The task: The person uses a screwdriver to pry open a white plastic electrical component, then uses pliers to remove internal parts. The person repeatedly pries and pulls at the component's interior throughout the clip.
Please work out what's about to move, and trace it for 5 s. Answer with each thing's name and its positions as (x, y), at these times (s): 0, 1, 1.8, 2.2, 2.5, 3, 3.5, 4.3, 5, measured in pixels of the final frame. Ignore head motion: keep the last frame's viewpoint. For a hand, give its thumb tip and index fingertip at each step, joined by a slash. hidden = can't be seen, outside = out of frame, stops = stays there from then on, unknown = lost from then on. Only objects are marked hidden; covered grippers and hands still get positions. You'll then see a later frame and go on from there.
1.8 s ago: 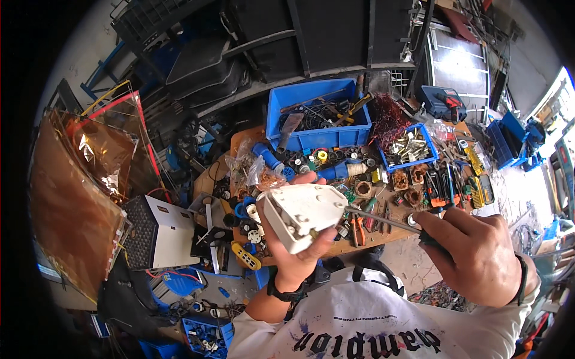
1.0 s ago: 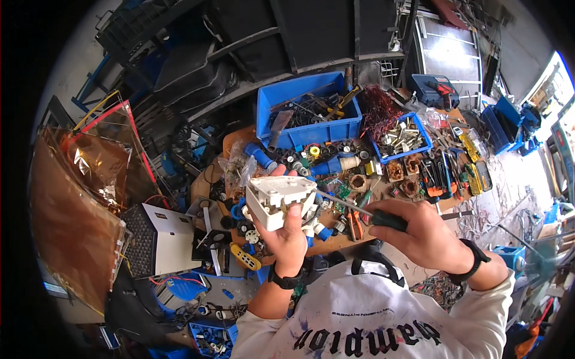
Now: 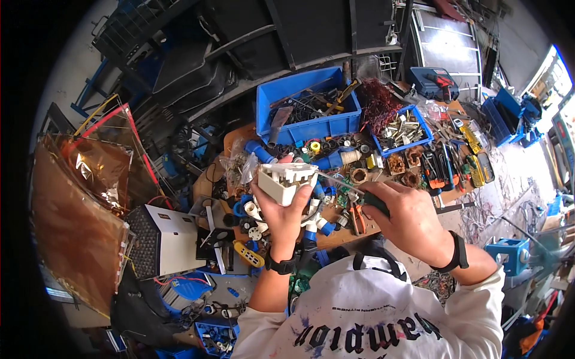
white plastic electrical socket box: (287, 181) (296, 178) (300, 182) (304, 196) (311, 218) (321, 232) (322, 231) (331, 230) (325, 233)
green-handled screwdriver: (359, 193) (374, 188) (375, 193) (382, 200) (385, 217) (388, 226) (383, 223) (385, 213) (368, 218)
left hand: (309, 185)/(268, 163) (315, 193)/(289, 166) (263, 188)/(286, 157) (274, 194)/(310, 175) (276, 206)/(335, 194) (292, 227)/(344, 215) (294, 219)/(342, 216) (307, 226)/(346, 215) (300, 223)/(336, 219)
right hand: (368, 210)/(367, 188) (384, 206)/(380, 186) (384, 207)/(380, 186) (395, 211)/(386, 195) (401, 226)/(385, 208) (397, 235)/(386, 220) (388, 233)/(377, 219) (391, 230)/(379, 211) (379, 231)/(367, 217)

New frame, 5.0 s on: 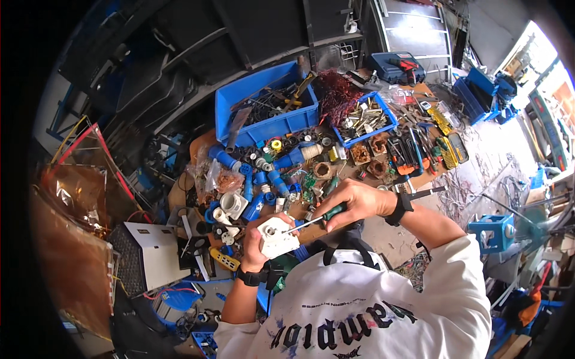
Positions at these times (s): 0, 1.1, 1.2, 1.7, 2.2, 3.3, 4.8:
white plastic electrical socket box: (277, 238) (268, 225) (267, 227) (216, 210) (229, 213) (214, 227) (246, 260)
green-handled screwdriver: (319, 219) (331, 207) (332, 209) (345, 203) (313, 239) (312, 247) (322, 275)
left hand: (249, 231)/(290, 221) (229, 206)/(276, 199) (228, 206)/(275, 202) (179, 210)/(205, 188) (212, 225)/(222, 193) (242, 246)/(188, 218) (269, 286)/(240, 239)
right hand: (331, 231)/(317, 218) (341, 217)/(329, 203) (342, 217)/(329, 202) (357, 224)/(349, 199) (326, 255)/(310, 232) (326, 261)/(312, 243) (367, 270)/(319, 272)

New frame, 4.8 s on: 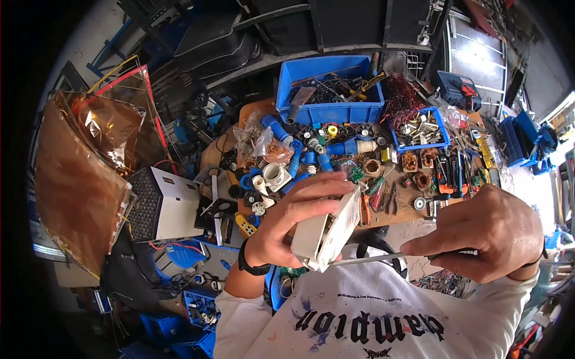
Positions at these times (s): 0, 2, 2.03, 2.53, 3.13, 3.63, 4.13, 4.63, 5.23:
white plastic electrical socket box: (327, 229) (302, 203) (303, 202) (298, 192) (304, 179) (394, 192) (446, 197) (458, 180) (467, 174)
green-handled screwdriver: (404, 255) (400, 246) (398, 244) (380, 233) (395, 201) (426, 185) (476, 177) (485, 160) (487, 174)
left hand: (334, 263)/(339, 204) (318, 215)/(310, 181) (317, 214)/(309, 181) (307, 205)/(302, 174) (276, 173)/(300, 155) (344, 172)/(392, 167) (406, 166)/(452, 173) (423, 155)/(453, 168) (482, 196)/(453, 151)
right hand: (441, 257)/(409, 250) (412, 265)/(406, 240) (410, 265)/(404, 239) (393, 252)/(389, 229) (399, 224)/(400, 197) (422, 210)/(431, 183) (474, 207)/(475, 177) (481, 191)/(472, 170) (478, 189)/(478, 181)

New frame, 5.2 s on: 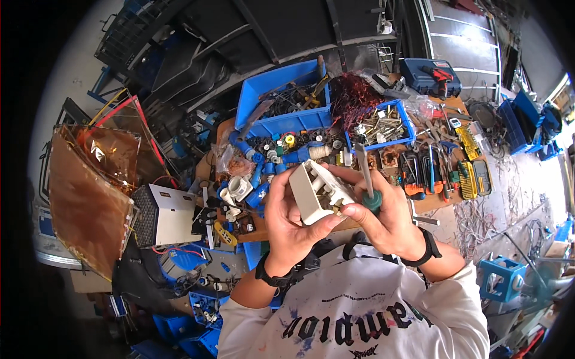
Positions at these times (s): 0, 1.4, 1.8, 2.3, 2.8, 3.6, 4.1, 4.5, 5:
white plastic electrical socket box: (319, 191) (320, 196) (317, 192) (314, 194) (303, 192) (291, 199) (295, 205) (299, 207) (306, 210)
green-handled screwdriver: (369, 187) (362, 165) (355, 170) (350, 158) (348, 165) (350, 190) (356, 197) (349, 201) (351, 210)
left hand: (339, 219)/(300, 166) (291, 174)/(320, 158) (303, 172)/(322, 160) (296, 173)/(314, 168) (292, 174)/(308, 166) (289, 201)/(296, 172) (285, 206)/(301, 176) (289, 191)/(309, 175) (299, 190)/(317, 175)
right hand: (342, 208)/(356, 196) (321, 188)/(318, 169) (315, 182)/(323, 173) (316, 161)/(327, 177) (306, 169)/(320, 177) (308, 183)/(319, 196) (307, 194)/(315, 205) (304, 210)/(305, 204) (317, 215)/(313, 206)

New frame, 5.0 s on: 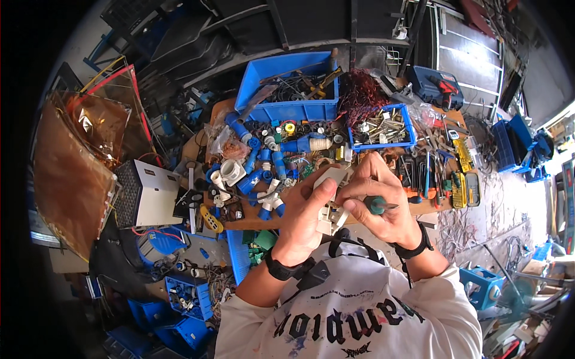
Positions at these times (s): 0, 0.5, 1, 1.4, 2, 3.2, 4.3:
white plastic electrical socket box: (332, 203) (336, 206) (344, 206) (349, 202) (350, 198) (295, 173) (294, 151)
green-handled screwdriver: (382, 206) (388, 203) (412, 211) (414, 219) (412, 219) (390, 165) (363, 169)
left hand: (330, 181)/(341, 167) (334, 181)/(346, 171) (341, 190)/(346, 168) (348, 195)/(350, 168) (346, 192)/(348, 165) (252, 163)/(290, 144) (314, 162)/(285, 137)
right hand: (345, 209)/(343, 199) (351, 207)/(348, 198) (367, 206)/(370, 202) (373, 209)/(377, 204) (371, 206)/(375, 202) (351, 177)/(350, 165) (388, 191)/(381, 171)

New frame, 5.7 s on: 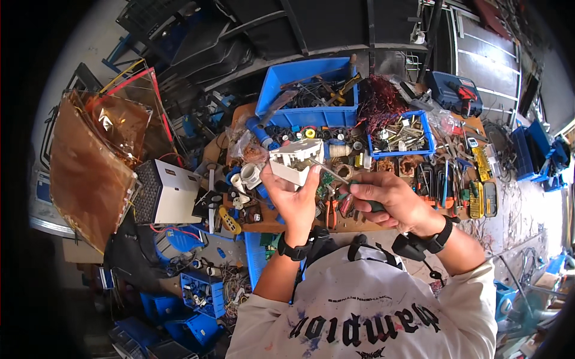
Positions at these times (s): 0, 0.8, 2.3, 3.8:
white plastic electrical socket box: (296, 161) (302, 162) (306, 177) (296, 184)
green-handled screwdriver: (352, 187) (367, 177) (361, 187) (398, 178)
left hand: (318, 168)/(280, 154) (322, 172)/(286, 152) (300, 203)/(315, 146) (241, 171)/(318, 149)
right hand: (353, 189)/(348, 194) (378, 192)/(382, 175) (361, 206)/(356, 193) (413, 186)/(421, 185)

